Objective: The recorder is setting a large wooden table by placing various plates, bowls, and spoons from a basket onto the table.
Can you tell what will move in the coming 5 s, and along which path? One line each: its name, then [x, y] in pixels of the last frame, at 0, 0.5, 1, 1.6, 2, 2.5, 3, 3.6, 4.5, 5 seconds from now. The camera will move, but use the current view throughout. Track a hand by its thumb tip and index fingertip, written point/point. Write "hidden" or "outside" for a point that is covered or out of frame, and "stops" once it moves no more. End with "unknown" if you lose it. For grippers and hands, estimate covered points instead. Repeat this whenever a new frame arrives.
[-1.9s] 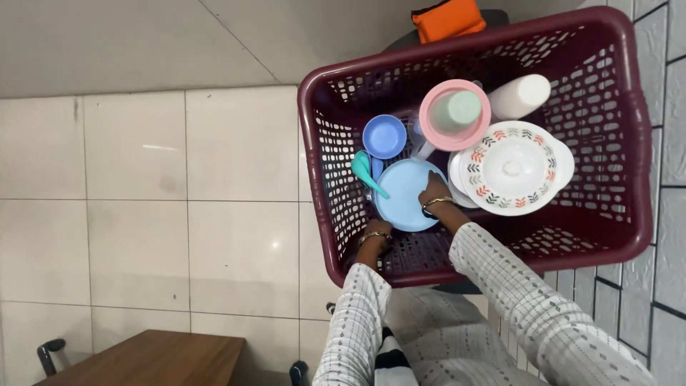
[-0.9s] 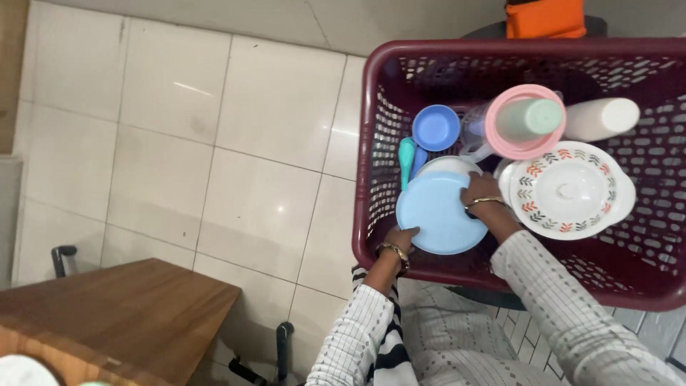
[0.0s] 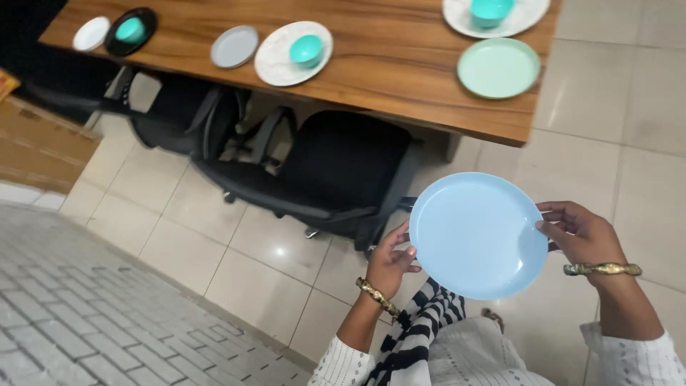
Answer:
light blue plate: [478, 236] [250, 194] [108, 155] [6, 130] outside outside [10, 15] outside outside outside
left hand: [414, 249]/[408, 219] [215, 231]/[212, 218] [88, 193]/[90, 183] outside outside outside outside/[3, 23] outside outside outside
right hand: [541, 225]/[537, 210] [290, 157]/[288, 149] [139, 121]/[142, 119] [42, 110]/[49, 106] [17, 92]/[22, 83] [15, 59]/[24, 52] [39, 21]/[47, 16] outside outside outside

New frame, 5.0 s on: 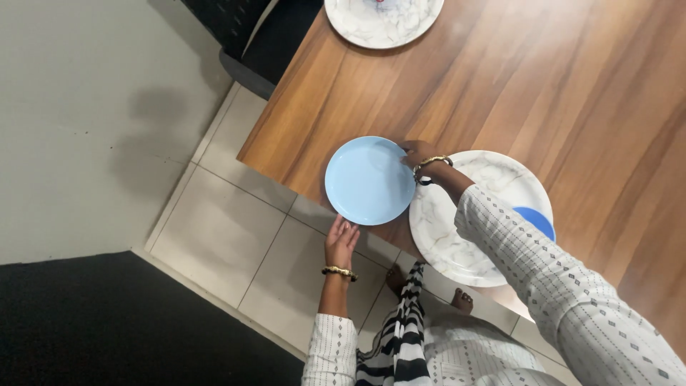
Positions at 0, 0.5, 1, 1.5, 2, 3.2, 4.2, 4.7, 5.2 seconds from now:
left hand: [347, 224]/[341, 214] [354, 227]/[341, 213] [349, 231]/[335, 217] [577, 338]/[575, 320] outside outside/[662, 230] outside outside outside
right hand: [401, 160]/[397, 147] [402, 163]/[395, 146] [446, 184]/[442, 161] outside outside outside outside outside outside

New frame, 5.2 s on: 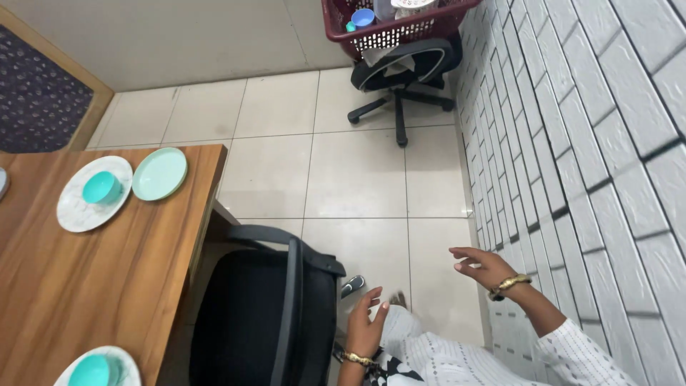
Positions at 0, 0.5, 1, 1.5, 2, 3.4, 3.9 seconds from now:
small white plate: hidden [378, 24] [378, 24] [387, 69] [386, 59] [309, 77] [302, 213]
left hand: [387, 303]/[379, 287] [369, 104]/[365, 100] [361, 25]/[356, 23] [378, 93]/[378, 101] [379, 73]/[371, 86] [312, 115]/[300, 126] [335, 264]/[318, 277]
right hand: [455, 265]/[452, 248] [438, 84]/[435, 79] [400, 28]/[400, 28] [395, 65]/[399, 55] [398, 61]/[402, 54] [309, 53]/[295, 62] [278, 179]/[266, 195]

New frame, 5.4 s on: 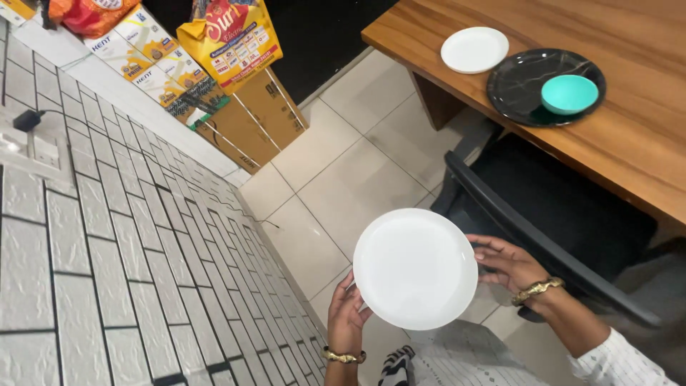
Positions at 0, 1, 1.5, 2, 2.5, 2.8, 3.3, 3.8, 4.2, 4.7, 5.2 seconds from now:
small white plate: [415, 268] [336, 29] outside outside outside outside outside outside outside outside outside
left hand: [354, 289]/[354, 269] [307, 44]/[314, 43] outside outside outside outside outside outside outside outside outside
right hand: [480, 253]/[467, 239] [373, 36]/[376, 35] outside outside outside outside outside outside outside outside outside

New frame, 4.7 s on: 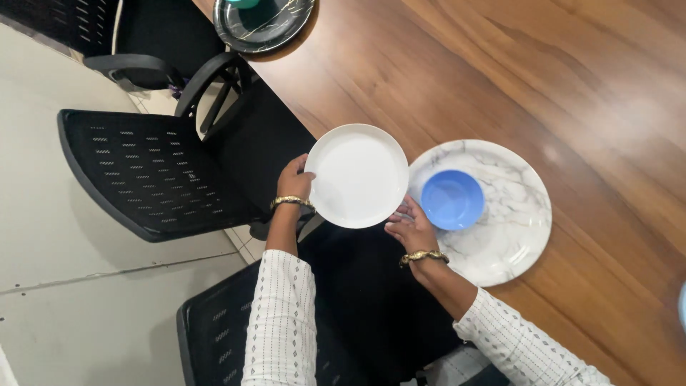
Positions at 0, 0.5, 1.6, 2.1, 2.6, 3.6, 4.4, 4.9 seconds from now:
small white plate: [356, 176] [380, 131] [393, 112] [393, 112] [393, 112] hidden hidden hidden
left hand: [312, 174]/[305, 156] [352, 116]/[351, 102] [436, 296]/[428, 277] outside outside outside outside outside
right hand: [389, 226]/[402, 196] [382, 193]/[399, 175] [478, 362]/[480, 340] outside outside outside outside outside

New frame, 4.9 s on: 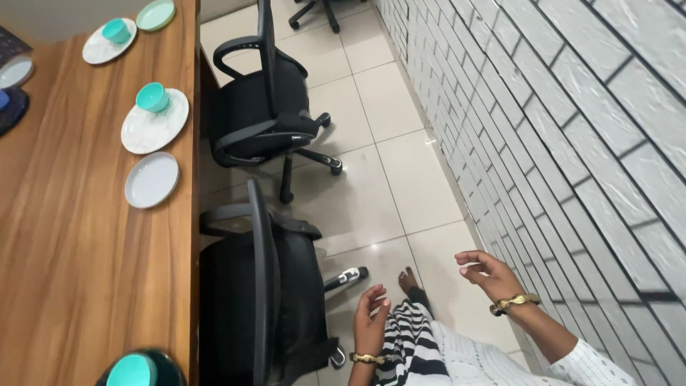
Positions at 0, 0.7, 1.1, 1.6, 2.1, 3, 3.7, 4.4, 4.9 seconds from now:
left hand: [387, 302]/[381, 287] [359, 59]/[353, 54] [323, 11]/[316, 9] outside outside outside outside outside outside
right hand: [462, 272]/[458, 260] [415, 54]/[413, 52] outside outside outside outside outside outside outside

